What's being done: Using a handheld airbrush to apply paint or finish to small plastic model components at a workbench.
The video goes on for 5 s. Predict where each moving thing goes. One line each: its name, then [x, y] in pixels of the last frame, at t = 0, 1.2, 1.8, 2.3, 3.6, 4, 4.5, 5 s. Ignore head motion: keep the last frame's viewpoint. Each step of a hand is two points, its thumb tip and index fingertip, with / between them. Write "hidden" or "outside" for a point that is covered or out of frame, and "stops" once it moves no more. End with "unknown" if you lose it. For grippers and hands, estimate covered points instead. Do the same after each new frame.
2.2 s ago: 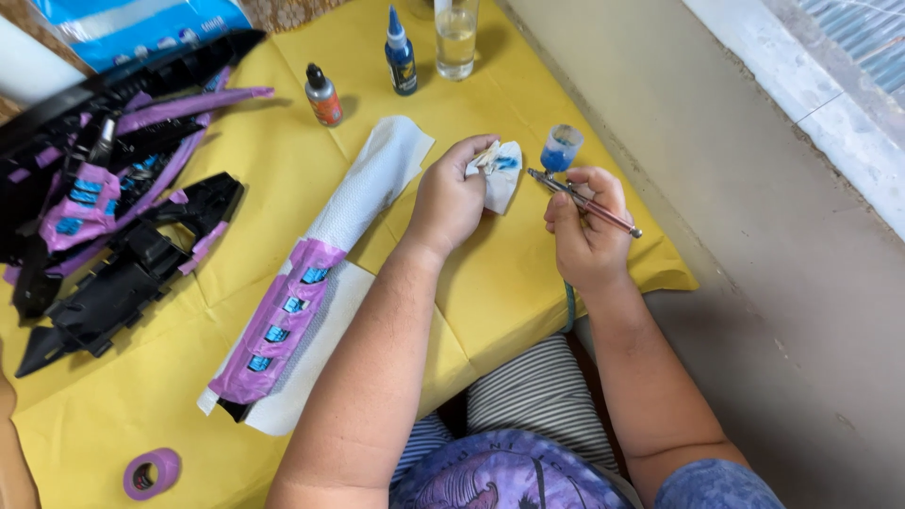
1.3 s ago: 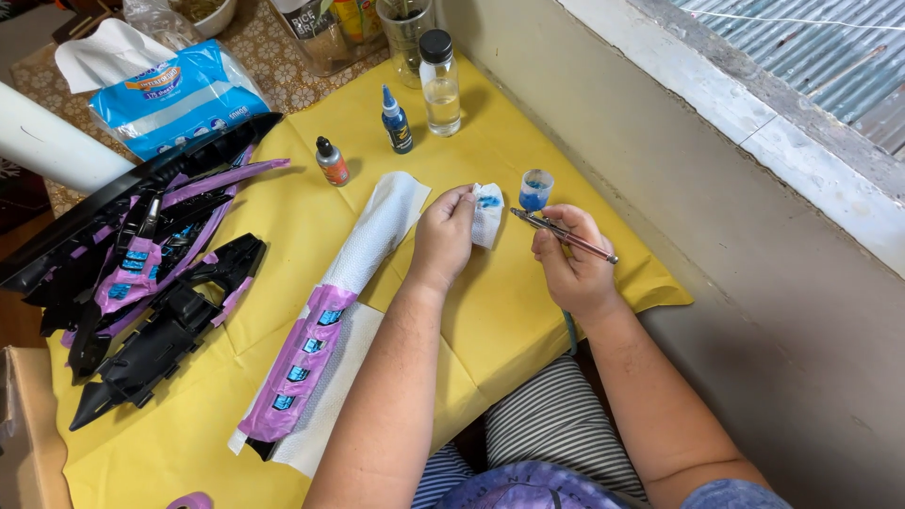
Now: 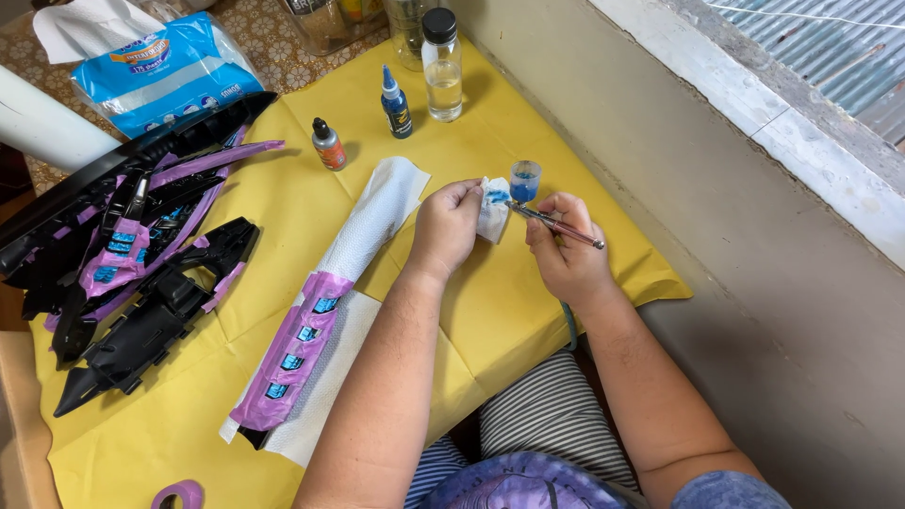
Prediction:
crumpled white tissue with blue stains: [493, 206] [494, 206] [488, 198] [501, 194] stops
left hand: [478, 187]/[487, 180] [480, 188]/[489, 182] [480, 201]/[485, 177] [487, 208]/[497, 190] [487, 207]/[496, 192] [485, 203]/[496, 189] stops
right hand: [535, 220]/[540, 211] [542, 217]/[548, 209] [550, 215]/[555, 197] [545, 216]/[546, 202] [547, 214]/[553, 207] stops

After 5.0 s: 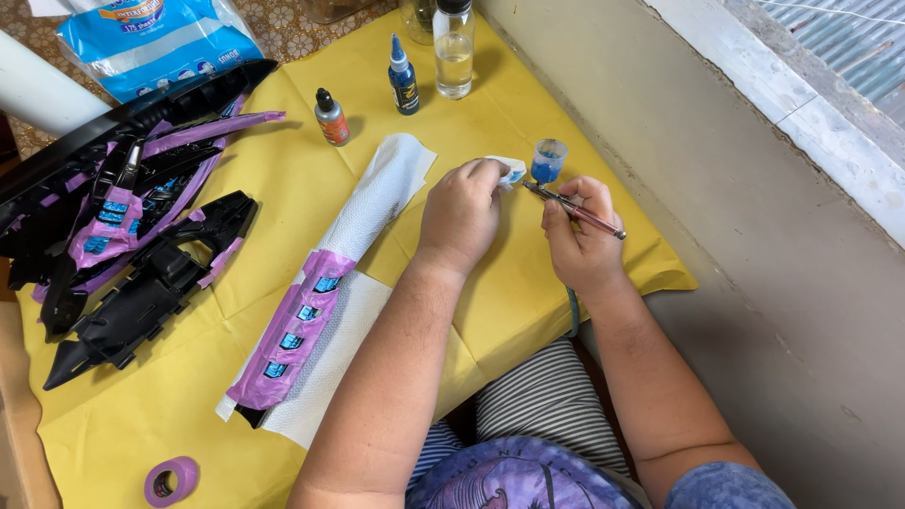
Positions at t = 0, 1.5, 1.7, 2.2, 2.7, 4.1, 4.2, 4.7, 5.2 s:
airbrush with blue paint cup: [568, 206] [567, 208] [570, 207] [573, 204] [604, 209] [565, 208] stops
crumpled white tissue with blue stains: [509, 171] [511, 186] [512, 187] stops
left hand: [491, 184]/[504, 172] [506, 195]/[514, 171] [506, 197]/[513, 169] [504, 199]/[503, 182] [500, 202]/[505, 186] stops
right hand: [554, 200]/[561, 193] [551, 206]/[557, 195] [552, 204]/[558, 195] [553, 204]/[559, 185] [589, 206]/[595, 190] [549, 205]/[554, 194] [549, 206]/[553, 190] [548, 206]/[551, 196] [546, 207]/[552, 198]

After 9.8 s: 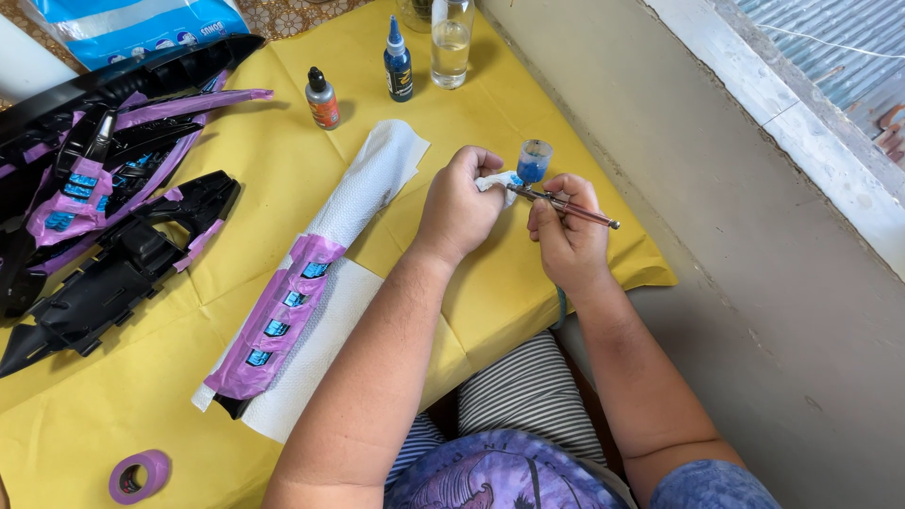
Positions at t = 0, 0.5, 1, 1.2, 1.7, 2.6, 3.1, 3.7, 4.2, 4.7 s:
airbrush with blue paint cup: [557, 202] [558, 202] [558, 202] [558, 203] [566, 202] [560, 201] [559, 201] [561, 201] [717, 127] [778, 60]
right hand: [542, 201]/[547, 189] [542, 201]/[547, 189] [542, 201]/[547, 189] [542, 201]/[547, 189] [552, 199]/[556, 184] [545, 198]/[553, 190] [544, 197]/[551, 188] [545, 197]/[552, 187] [692, 121]/[711, 94] outside

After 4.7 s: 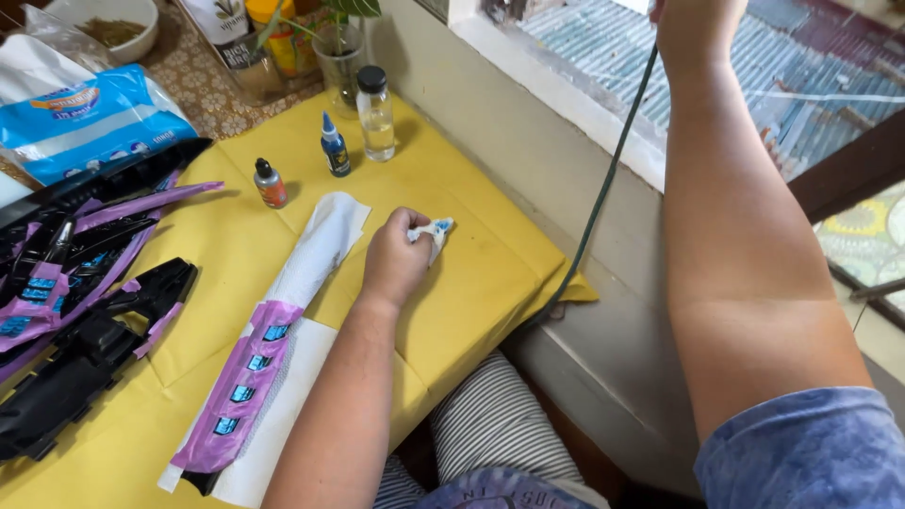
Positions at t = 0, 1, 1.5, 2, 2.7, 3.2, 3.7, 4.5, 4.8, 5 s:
airbrush with blue paint cup: [614, 110] [668, 28] [678, 13] [698, 11] [682, 18] [682, 23] stops
crumpled white tissue with blue stains: [433, 233] [436, 230] [518, 132] [630, 24] [623, 29] [625, 42] stops
left hand: [422, 236]/[425, 227] [426, 236]/[426, 228] [506, 140]/[514, 124] [616, 26]/[621, 23] [625, 28]/[627, 14] [631, 28]/[624, 18] [629, 31]/[629, 28] stops
right hand: outside [655, 36]/[660, 23] [665, 19]/[671, 10] [682, 7]/outside [665, 21]/[666, 11] [665, 27]/[666, 19] [667, 30]/[672, 21] stops

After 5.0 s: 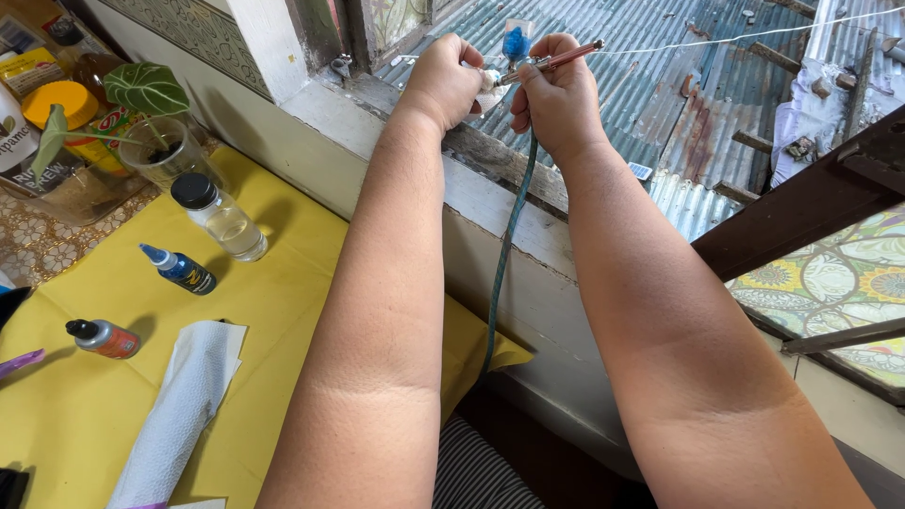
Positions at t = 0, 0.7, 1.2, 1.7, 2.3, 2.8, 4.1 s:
airbrush with blue paint cup: [543, 64] [544, 64] [545, 63] [543, 65] [543, 65] [559, 54] [539, 55]
left hand: [484, 74]/[479, 67] [484, 74]/[478, 68] [482, 71]/[473, 67] [481, 72]/[472, 67] [481, 78]/[475, 71] [450, 82]/[460, 61] [454, 82]/[471, 67]

